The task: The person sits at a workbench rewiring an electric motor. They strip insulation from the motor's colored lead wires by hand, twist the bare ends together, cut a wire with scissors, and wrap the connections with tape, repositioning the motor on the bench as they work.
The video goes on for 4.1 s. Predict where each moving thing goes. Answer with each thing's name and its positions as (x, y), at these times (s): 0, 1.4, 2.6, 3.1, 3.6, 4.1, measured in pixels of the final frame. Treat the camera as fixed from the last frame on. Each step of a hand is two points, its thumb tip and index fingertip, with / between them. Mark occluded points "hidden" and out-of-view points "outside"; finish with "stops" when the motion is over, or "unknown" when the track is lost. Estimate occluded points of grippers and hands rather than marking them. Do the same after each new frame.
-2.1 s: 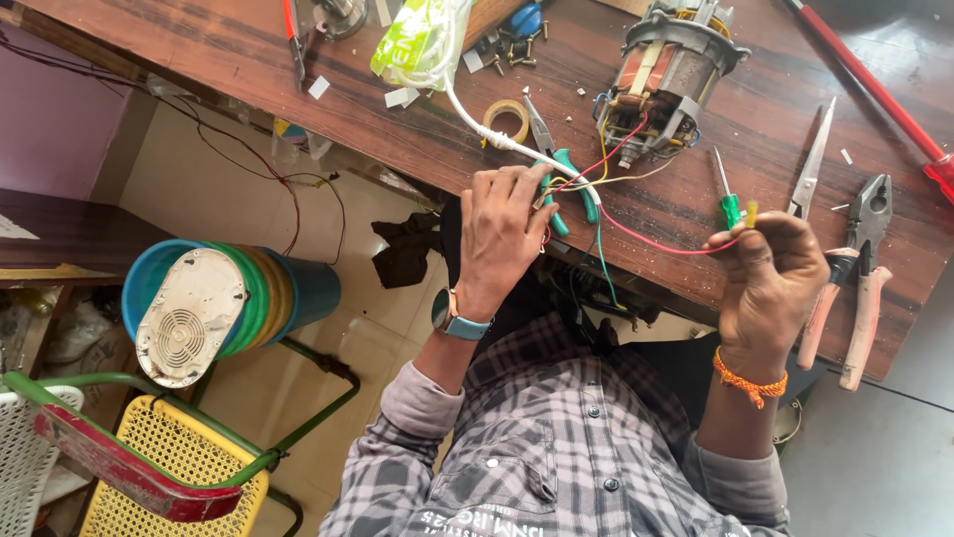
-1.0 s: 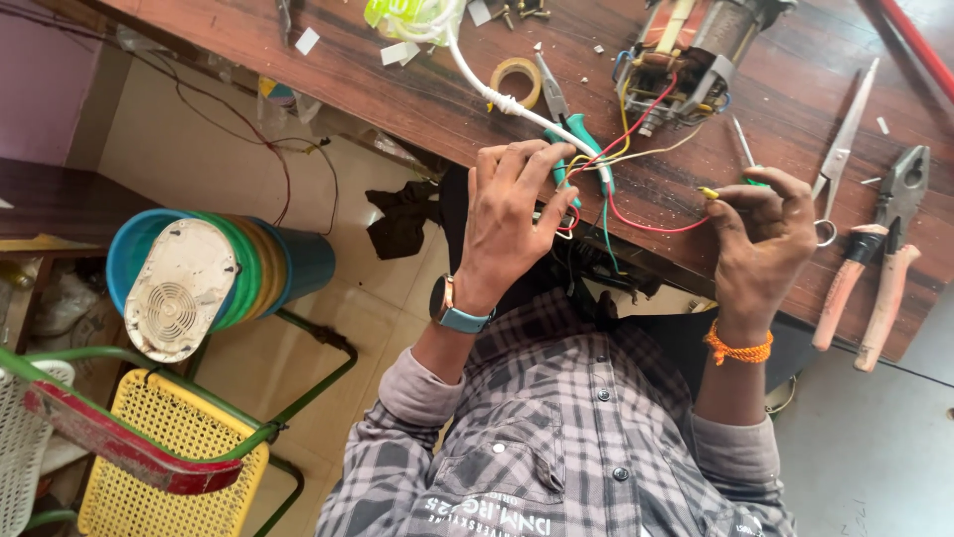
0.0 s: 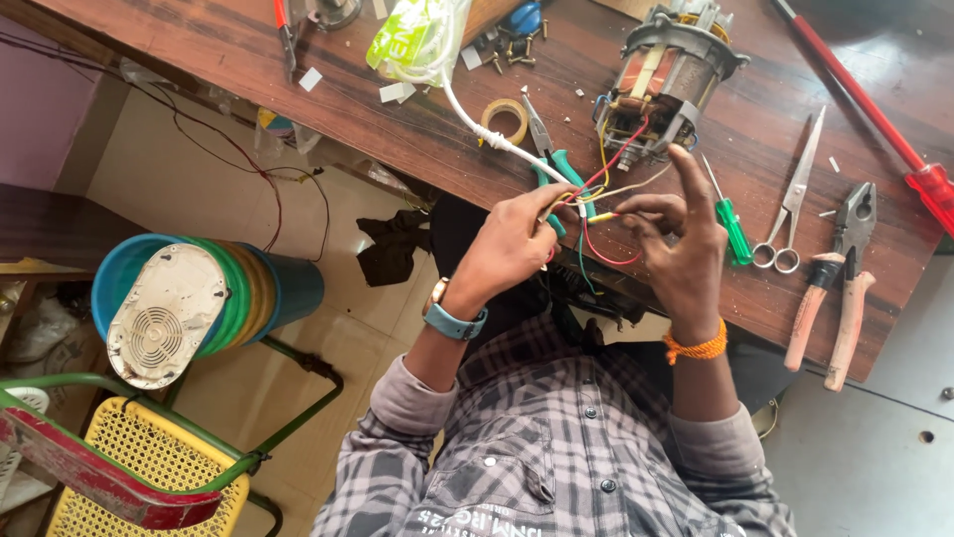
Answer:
bunch of colored lead wires: (584, 197) (592, 211) (607, 171) (597, 173) (590, 185) (593, 189)
left hand: (550, 225)/(578, 186) (576, 201)/(598, 214) (592, 171)/(602, 169) (589, 189)/(603, 140) (582, 190)/(585, 183) (583, 184)/(596, 197)
right hand: (629, 216)/(680, 144) (626, 222)/(619, 220) (612, 181)/(614, 154) (613, 182)/(616, 169) (610, 187)/(604, 169) (613, 189)/(602, 170)

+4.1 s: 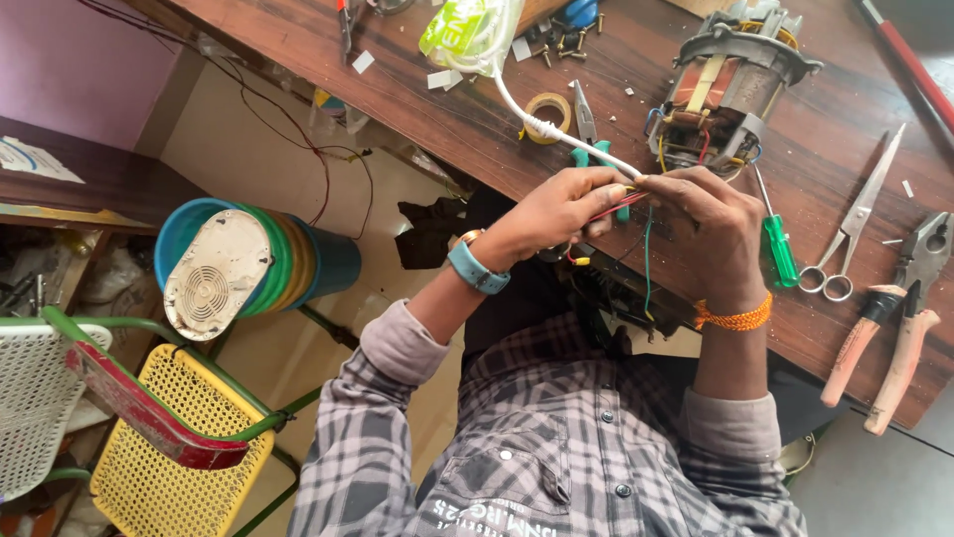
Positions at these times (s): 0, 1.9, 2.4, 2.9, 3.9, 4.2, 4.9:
bunch of colored lead wires: (632, 194) (653, 226) (686, 205) (721, 184) (659, 195) (656, 196) (650, 195)
white power cord: (544, 130) hidden hidden hidden (568, 134) (567, 134) (558, 128)
left hand: (622, 188)/(634, 202) (622, 220)/(623, 222) unknown
right hand: (653, 195)/(644, 174) (707, 271)/(711, 258) (726, 297)/(701, 295) (713, 288)/(705, 270) (580, 202)/(589, 197) (576, 209)/(584, 203) (521, 274)/(522, 263)

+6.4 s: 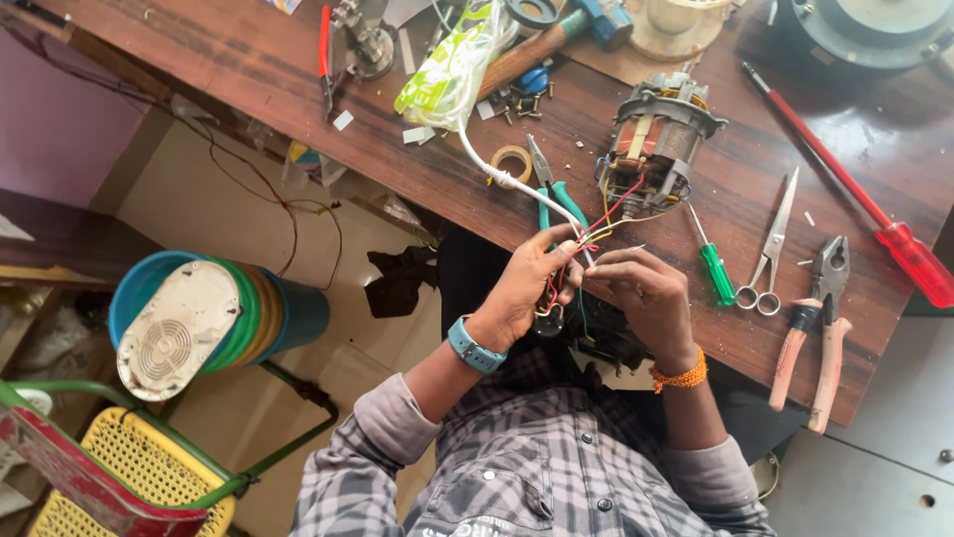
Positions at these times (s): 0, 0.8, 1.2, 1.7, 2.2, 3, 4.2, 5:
bunch of colored lead wires: (584, 243) (598, 221) (599, 227) (600, 227) (601, 228) (605, 230) (624, 230) (642, 216)
white cable tie: (611, 254) (602, 221) (599, 232) (600, 229) (602, 229) (610, 227) (623, 227) (686, 216)
left hand: (570, 242)/(583, 237) (587, 223)/(592, 203) (587, 226)/(588, 206) (586, 229)/(592, 206) (589, 234)/(594, 208) (585, 241)/(599, 212) (614, 237)/(625, 210) (625, 239)/(638, 211)
right hand: (607, 272)/(594, 267) (608, 226)/(613, 213) (613, 230)/(618, 221) (608, 232)/(615, 224) (608, 231)/(612, 223) (607, 230)/(612, 223) (626, 226)/(633, 225) (642, 222)/(652, 223)

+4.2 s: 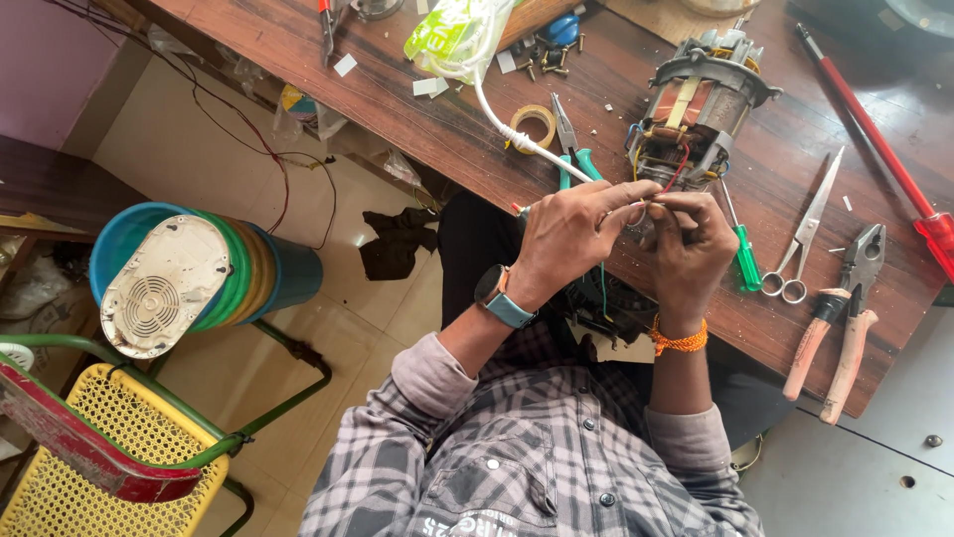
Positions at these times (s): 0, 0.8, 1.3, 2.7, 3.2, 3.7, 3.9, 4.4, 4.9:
bunch of colored lead wires: (650, 206) (672, 191) (669, 204) (592, 208) (587, 208) stops
white power cord: (522, 140) (520, 140) (522, 140) (547, 161) (540, 164) (533, 165) stops
white cable tie: (650, 203) (722, 195) (714, 206) (579, 199) stops
left hand: (639, 213)/(655, 184) (653, 216)/(670, 186) (636, 222)/(664, 195) (575, 200)/(587, 190) (572, 212)/(585, 193) (570, 217)/(577, 196) stops
right hand: (652, 201)/(659, 200) (671, 198)/(681, 200) (683, 206)/(684, 211) (681, 290)/(678, 280) (698, 372)/(699, 348) (681, 372)/(678, 361) (697, 366)/(696, 352) (746, 386)/(745, 374) (824, 389)/(833, 366)

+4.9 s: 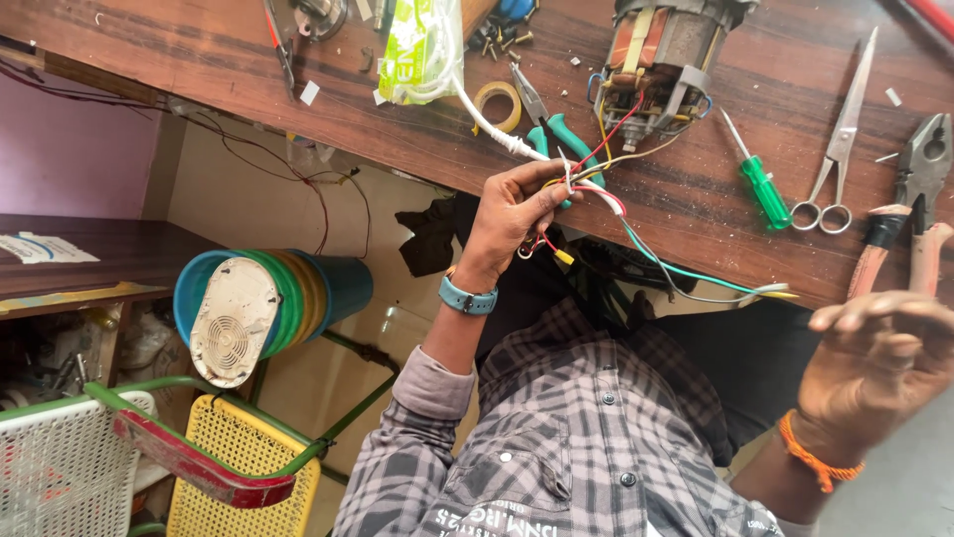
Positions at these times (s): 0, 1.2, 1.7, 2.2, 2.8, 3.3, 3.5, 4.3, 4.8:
bunch of colored lead wires: (578, 179) (558, 182) (567, 176) (571, 179) (579, 177) (593, 174) (589, 173) (588, 178) (598, 180)
white cable tie: (566, 170) (546, 174) (555, 169) (557, 170) (565, 167) (579, 169) (578, 167) (579, 171) (583, 176)
left hand: (562, 190)/(570, 165) (545, 185)/(553, 162) (552, 186)/(560, 162) (554, 182)/(562, 161) (562, 182)/(574, 163) (573, 185)/(584, 163) (572, 184)/(585, 163) (581, 184)/(589, 169) (581, 182)/(584, 159)
right hand: (877, 331)/(890, 301) (670, 286)/(634, 275) (691, 283)/(681, 282) (755, 321)/(747, 315) (660, 262)/(664, 245) (702, 189)/(707, 184) (682, 176)/(681, 177) (583, 175)/(601, 173) (627, 183)/(635, 171)

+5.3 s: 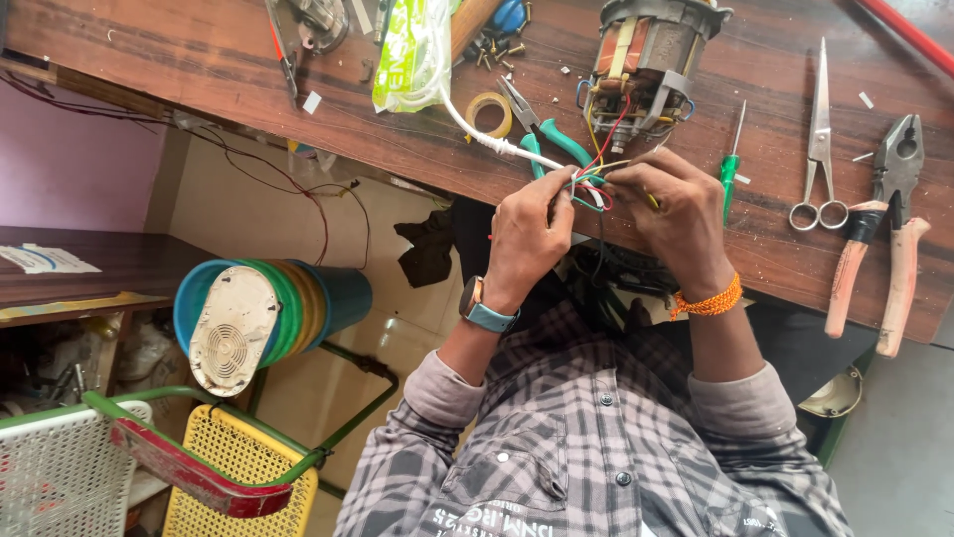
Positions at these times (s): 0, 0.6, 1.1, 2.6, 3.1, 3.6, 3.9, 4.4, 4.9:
electric motor: (648, 67) (648, 67) (648, 67) (648, 67) (648, 67) (648, 67) (648, 67) (641, 36) (610, 40)
bunch of colored lead wires: (590, 179) (590, 187) (599, 176) (590, 179) (611, 186) (610, 183) (602, 177) (690, 181) (690, 181)
white cable tie: (574, 180) (573, 186) (587, 172) (598, 164) (605, 182) stops
left hand: (568, 190)/(572, 166) (566, 192)/(571, 174) (573, 184)/(575, 160) (596, 171)/(596, 155) (595, 186)/(600, 171) (598, 190)/(602, 175) (598, 204)/(576, 158) (667, 92)/outside (568, 4)/outside
right hand: (608, 185)/(610, 169) (600, 199)/(604, 183) (589, 189)/(605, 159) (712, 61)/(721, 70) (609, 198)/(614, 164) (637, 148)/(627, 176) (771, 172)/(746, 180) (845, 244)/(812, 243) (811, 238)/(791, 233)

